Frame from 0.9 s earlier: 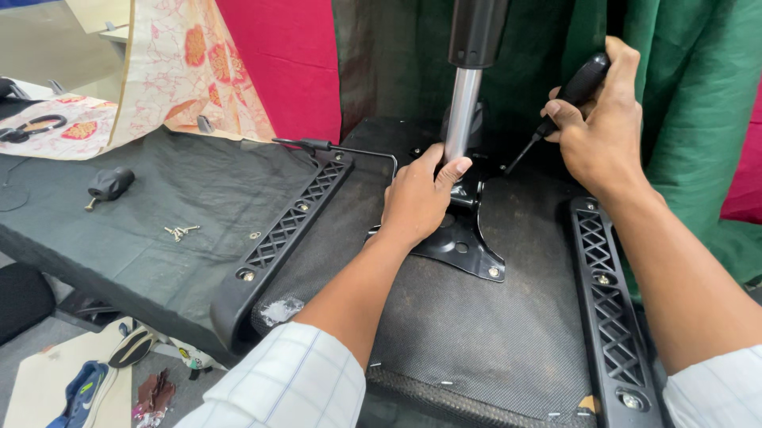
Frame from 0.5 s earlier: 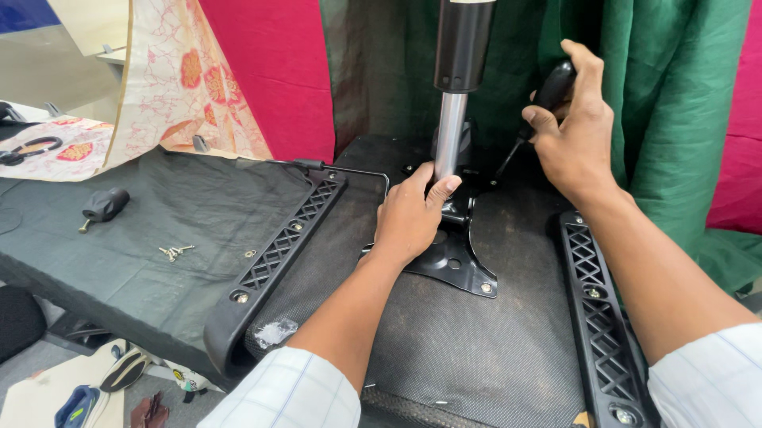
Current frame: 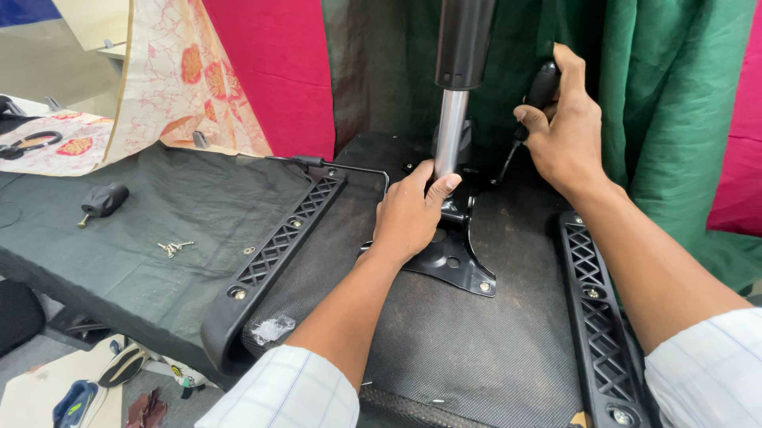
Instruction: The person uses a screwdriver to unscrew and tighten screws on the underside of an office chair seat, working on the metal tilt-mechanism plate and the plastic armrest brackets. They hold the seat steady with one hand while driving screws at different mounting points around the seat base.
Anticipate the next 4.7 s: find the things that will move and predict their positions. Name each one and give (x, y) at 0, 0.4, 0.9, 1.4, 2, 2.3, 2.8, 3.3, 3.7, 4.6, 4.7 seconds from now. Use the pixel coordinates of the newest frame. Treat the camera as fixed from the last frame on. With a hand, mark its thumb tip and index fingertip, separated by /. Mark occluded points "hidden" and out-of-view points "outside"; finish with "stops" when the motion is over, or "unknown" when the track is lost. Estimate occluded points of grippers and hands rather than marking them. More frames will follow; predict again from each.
black-handled screwdriver: (526, 121) (525, 120) (521, 120) (510, 111) (501, 108) (510, 107) (507, 109) (514, 112) (551, 139) (395, 179) (390, 179)
left hand: (459, 174)/(439, 178) (459, 173)/(441, 178) (459, 173)/(441, 177) (456, 171)/(440, 169) (455, 169)/(438, 173) (454, 168)/(439, 174) (458, 170)/(440, 170) (456, 169)/(440, 169) (457, 180)/(443, 185) (437, 188)/(432, 166) (437, 186)/(430, 163)
right hand: (523, 111)/(556, 46) (520, 105)/(556, 45) (517, 105)/(546, 43) (509, 80)/(515, 42) (493, 69)/(511, 49) (511, 72)/(523, 38) (500, 80)/(519, 40) (502, 80)/(533, 53) (554, 83)/(591, 48) (388, 151)/(397, 98) (383, 154)/(387, 102)

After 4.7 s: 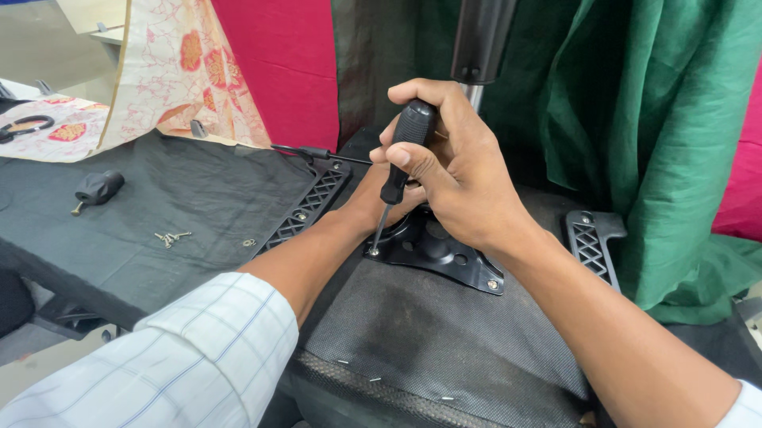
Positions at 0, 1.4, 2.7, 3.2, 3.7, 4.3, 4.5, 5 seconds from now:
black-handled screwdriver: (396, 177) (394, 180) (385, 177) (391, 182) (424, 181) (443, 205) (443, 208) (486, 227)
left hand: (441, 184)/(434, 161) (433, 184)/(433, 161) (439, 177)/(443, 159) (442, 177)/(438, 153) (434, 190)/(428, 191) (444, 193)/(440, 174) stops
right hand: (390, 151)/(394, 96) (388, 156)/(379, 105) (358, 157)/(367, 92) (362, 150)/(387, 105) (423, 140)/(451, 110) (471, 162)/(489, 160) (471, 166)/(488, 165) (508, 168)/(513, 181)

